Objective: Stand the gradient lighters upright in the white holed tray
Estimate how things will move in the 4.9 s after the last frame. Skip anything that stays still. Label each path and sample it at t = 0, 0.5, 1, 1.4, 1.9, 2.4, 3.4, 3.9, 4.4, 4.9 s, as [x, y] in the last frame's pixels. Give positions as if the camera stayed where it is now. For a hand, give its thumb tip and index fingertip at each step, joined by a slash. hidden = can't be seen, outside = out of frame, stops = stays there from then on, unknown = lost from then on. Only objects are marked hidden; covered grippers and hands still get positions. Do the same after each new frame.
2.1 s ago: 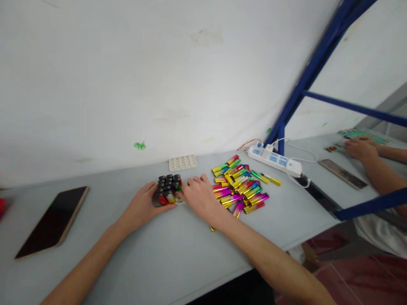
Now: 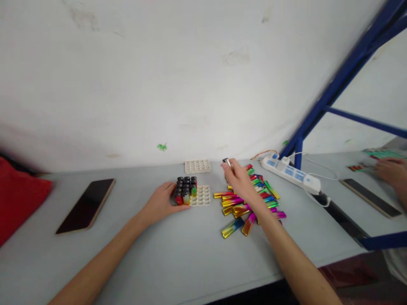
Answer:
silver-gold gradient lighter: [228, 164] [207, 186] [204, 185] [200, 193] [194, 195] stops
green-gold gradient lighter: [233, 176] [233, 176] [233, 176] [233, 176] [233, 176] [233, 176] [217, 185] [213, 187] [210, 189] [203, 200]
right hand: [214, 167]/[219, 175] [199, 184]/[209, 197] [201, 187]/[204, 195] [197, 193]/[203, 199] [195, 199]/[197, 202] [237, 176]/[232, 173] [214, 174]/[217, 183] [208, 174]/[209, 192] [206, 176]/[208, 196] [196, 194]/[199, 198]

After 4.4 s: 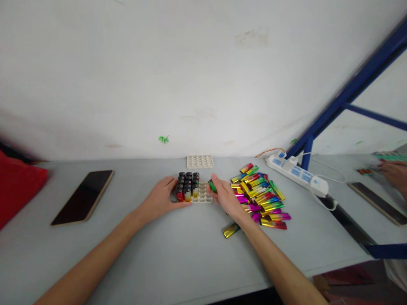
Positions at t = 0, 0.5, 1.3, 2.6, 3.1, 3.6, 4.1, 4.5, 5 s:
green-gold gradient lighter: [212, 186] [205, 197] [198, 193] [192, 198] stops
red-gold gradient lighter: [246, 169] [246, 169] [246, 169] [246, 165] [220, 165] [214, 177] [215, 185] [210, 179] [206, 185]
right hand: [210, 173]/[210, 193] [198, 192]/[201, 195] [190, 198]/[195, 197] [237, 168]/[242, 159] [216, 160]/[218, 156] [204, 172]/[209, 184] [203, 182]/[213, 192] [205, 177]/[208, 187] [200, 185]/[204, 189]

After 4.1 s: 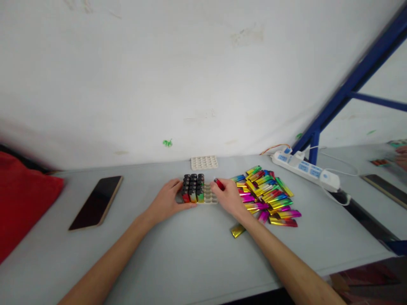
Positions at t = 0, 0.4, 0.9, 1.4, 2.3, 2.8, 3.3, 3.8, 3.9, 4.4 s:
red-gold gradient lighter: [220, 185] [214, 179] [211, 185] [208, 185] stops
blue-gold gradient lighter: [237, 179] [237, 179] [237, 179] [236, 180] [230, 164] [224, 177] [222, 185] [216, 183] [216, 187] [211, 189]
right hand: [208, 182]/[219, 192] [210, 177]/[214, 188] [205, 186]/[210, 189] [225, 180]/[221, 177] [232, 164]/[232, 164] [213, 172]/[216, 186] [212, 180]/[219, 192] [211, 181]/[216, 191] [210, 182]/[215, 191] [205, 191]/[207, 192]

